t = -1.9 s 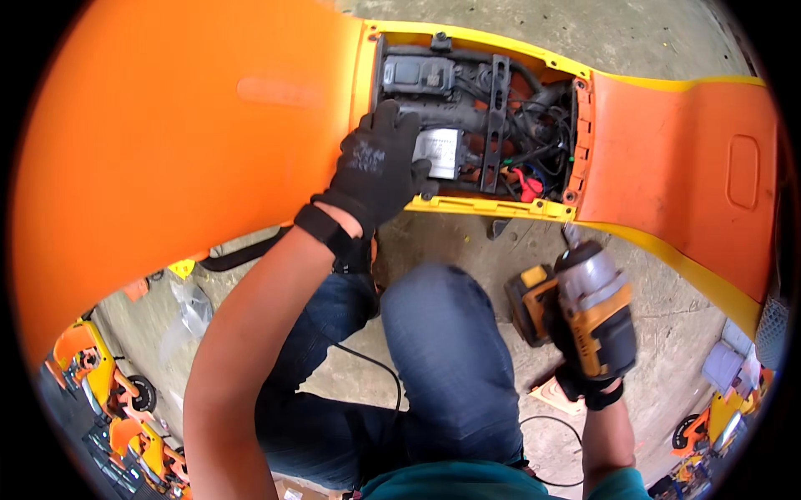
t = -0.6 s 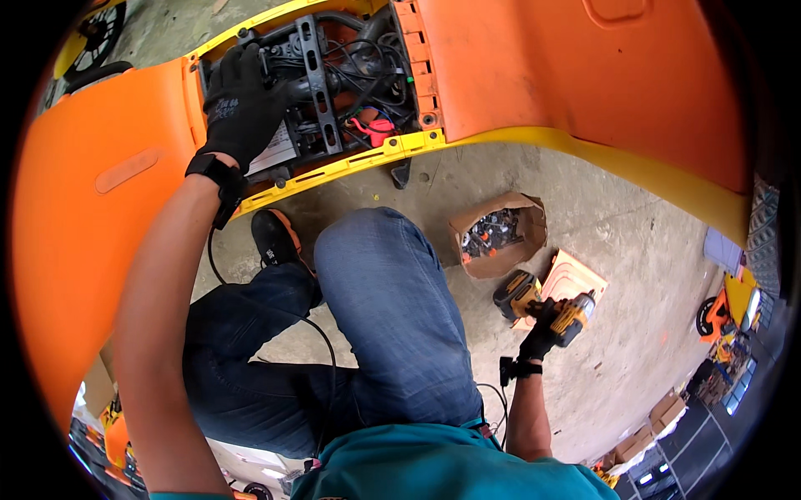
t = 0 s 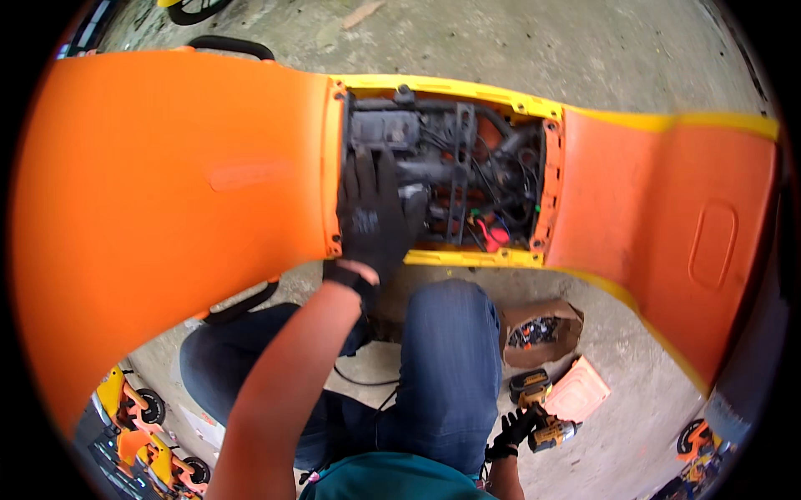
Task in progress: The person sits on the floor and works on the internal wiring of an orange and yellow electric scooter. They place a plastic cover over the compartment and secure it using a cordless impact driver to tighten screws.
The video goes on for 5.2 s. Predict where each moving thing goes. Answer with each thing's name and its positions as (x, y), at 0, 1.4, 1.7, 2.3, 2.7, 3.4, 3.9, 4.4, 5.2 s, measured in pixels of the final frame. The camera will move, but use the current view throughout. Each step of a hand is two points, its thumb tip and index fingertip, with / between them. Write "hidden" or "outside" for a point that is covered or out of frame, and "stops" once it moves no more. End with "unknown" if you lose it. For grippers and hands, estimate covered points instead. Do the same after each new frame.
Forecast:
left hand: (416, 197)/(386, 157) (419, 239)/(396, 201) (417, 231)/(397, 190) (427, 233)/(406, 186) (426, 234)/(403, 190) (411, 224)/(387, 176) (394, 199)/(382, 159) (380, 187)/(373, 153) (354, 177)/(357, 136)
right hand: (535, 410)/(533, 409) (478, 119)/(487, 88) (473, 98)/(478, 81) (379, 115)/(397, 106) (392, 122)/(394, 119) outside (545, 376)/(546, 362) (579, 396)/(579, 385) (534, 403)/(522, 396)

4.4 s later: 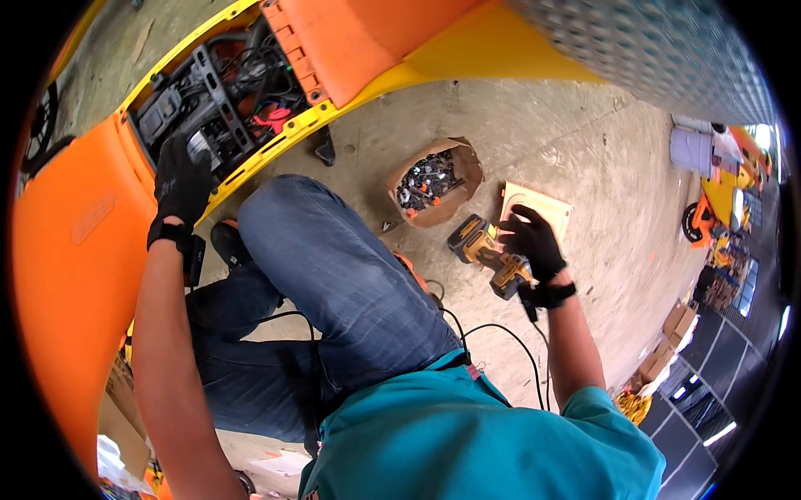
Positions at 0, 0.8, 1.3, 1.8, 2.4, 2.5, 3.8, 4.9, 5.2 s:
orange ribbed plastic cover: (537, 212) (537, 212) (568, 226) (551, 204) (317, 208) (314, 205) (220, 69) (215, 84) (214, 80)
left hand: (199, 154)/(181, 135) (188, 163)/(170, 132) (187, 159)/(171, 135) (297, 198)/(305, 164) (256, 314)/(261, 233) (252, 313)/(251, 236) (202, 234)/(182, 225) (233, 241)/(190, 212) (233, 240)/(191, 213)
right hand: (515, 220)/(512, 211) (503, 255)/(488, 255) (567, 259)/(569, 241) (563, 269)/(595, 238) (380, 282)/(343, 284) (367, 283)/(332, 286) (401, 84)/(328, 58) (295, 78)/(305, 55) (296, 78)/(305, 53)

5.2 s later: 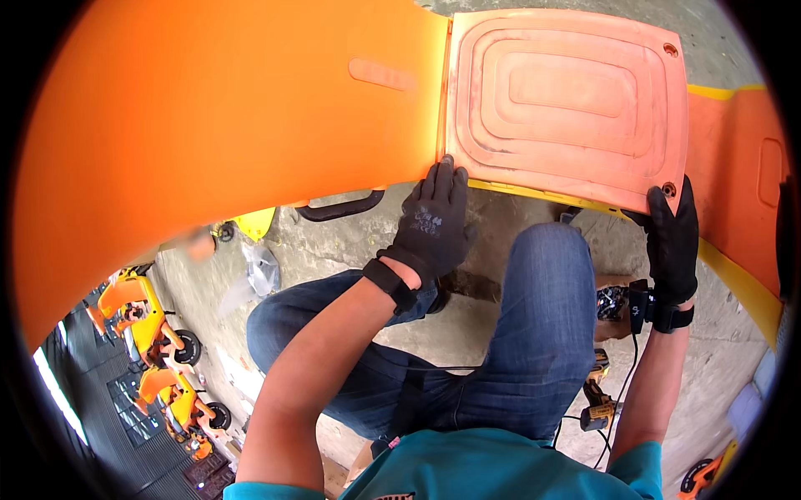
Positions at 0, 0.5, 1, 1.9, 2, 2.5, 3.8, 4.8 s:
orange ribbed plastic cover: (569, 97) (567, 98) (566, 103) (560, 108) (560, 107) (559, 105) (553, 109) (554, 113)
left hand: (470, 225)/(459, 169) (470, 228)/(459, 172) (469, 230)/(458, 176) (468, 235)/(455, 181) (467, 236)/(456, 182) (459, 232)/(444, 189) (347, 194)/(364, 182) (361, 237)/(377, 223)
right hand: (659, 187)/(658, 164) (653, 189)/(653, 163) (649, 164)/(646, 149) (644, 170)/(642, 160) (645, 166)/(642, 156) (644, 167)/(639, 159) (634, 168)/(632, 163) (628, 172)/(627, 161)

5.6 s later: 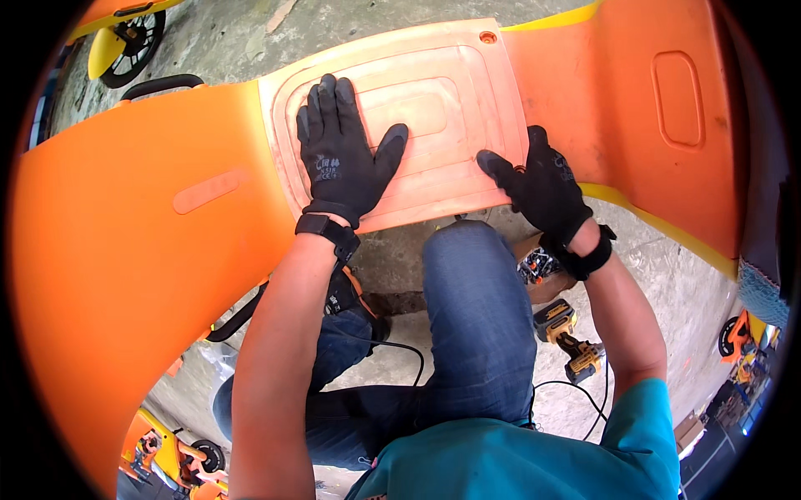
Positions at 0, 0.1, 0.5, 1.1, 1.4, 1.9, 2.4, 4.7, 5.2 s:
orange ribbed plastic cover: (398, 122) (396, 119) (395, 120) (390, 117) (383, 121) (383, 123) (383, 121) (390, 104) (390, 104)
left hand: (399, 131)/(344, 79) (394, 132)/(336, 81) (394, 135)/(339, 86) (392, 133)/(336, 85) (397, 142)/(340, 92) (403, 154)/(342, 114) (398, 141)/(340, 96) unknown
right hand: (488, 162)/(519, 148) (506, 172)/(535, 133) (455, 179)/(459, 123) (446, 116)/(464, 64) (413, 101)/(446, 47) (412, 108)/(449, 59) (410, 99)/(444, 48) unknown

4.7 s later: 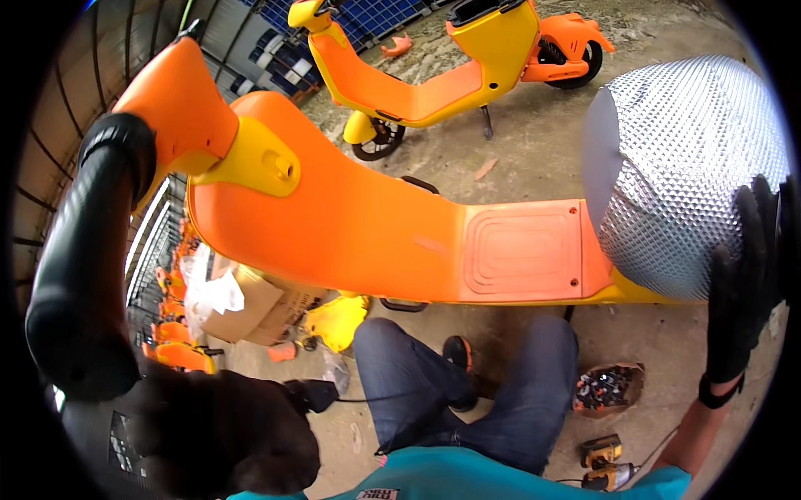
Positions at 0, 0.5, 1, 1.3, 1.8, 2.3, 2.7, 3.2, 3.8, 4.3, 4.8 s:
left hand: (206, 344)/(169, 325) (223, 263)/(211, 255) (178, 295)/(167, 287) (178, 338)/(167, 329) (134, 356)/(129, 345) (134, 353)/(135, 348) (138, 361)/(134, 355) (164, 385)/(166, 382) (143, 381)/(131, 382) (131, 417)/(136, 428) (176, 401)/(179, 414)
right hand: (722, 242)/(743, 195) (670, 239)/(672, 187) (601, 219)/(585, 180) (611, 221)/(588, 184) (624, 229)/(597, 191) (725, 190)/(731, 215) (720, 204)/(728, 234) (715, 168)/(718, 190) (724, 186)/(730, 217) (739, 220)/(743, 247) (756, 251)/(759, 245)

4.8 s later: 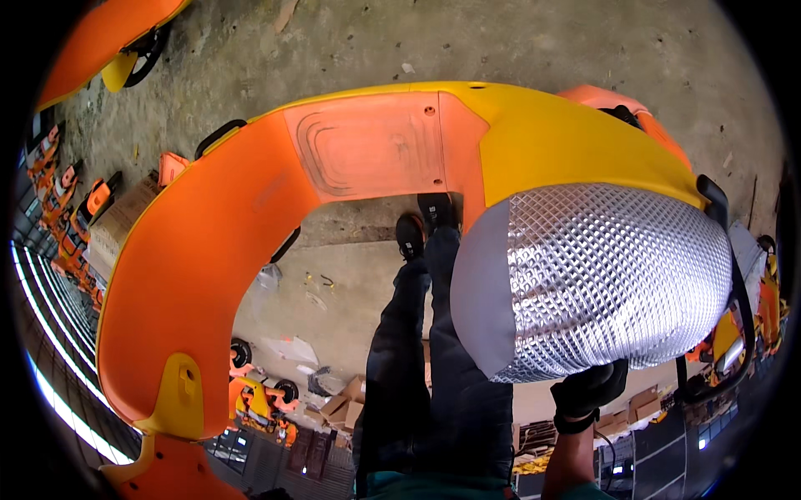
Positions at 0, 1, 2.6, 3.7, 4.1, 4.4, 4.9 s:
left hand: (283, 452)/(289, 453) (276, 461)/(284, 460) (272, 493)/(252, 487) (291, 481)/(279, 474) (293, 469)/(291, 442) (407, 429)/(405, 421) (742, 348)/(729, 346)
right hand: (594, 361)/(612, 339) (596, 332)/(592, 341) (612, 300)/(628, 290) (604, 324)/(609, 308) (599, 341)/(598, 337) (671, 361)/(670, 363) (770, 271)/(765, 270)

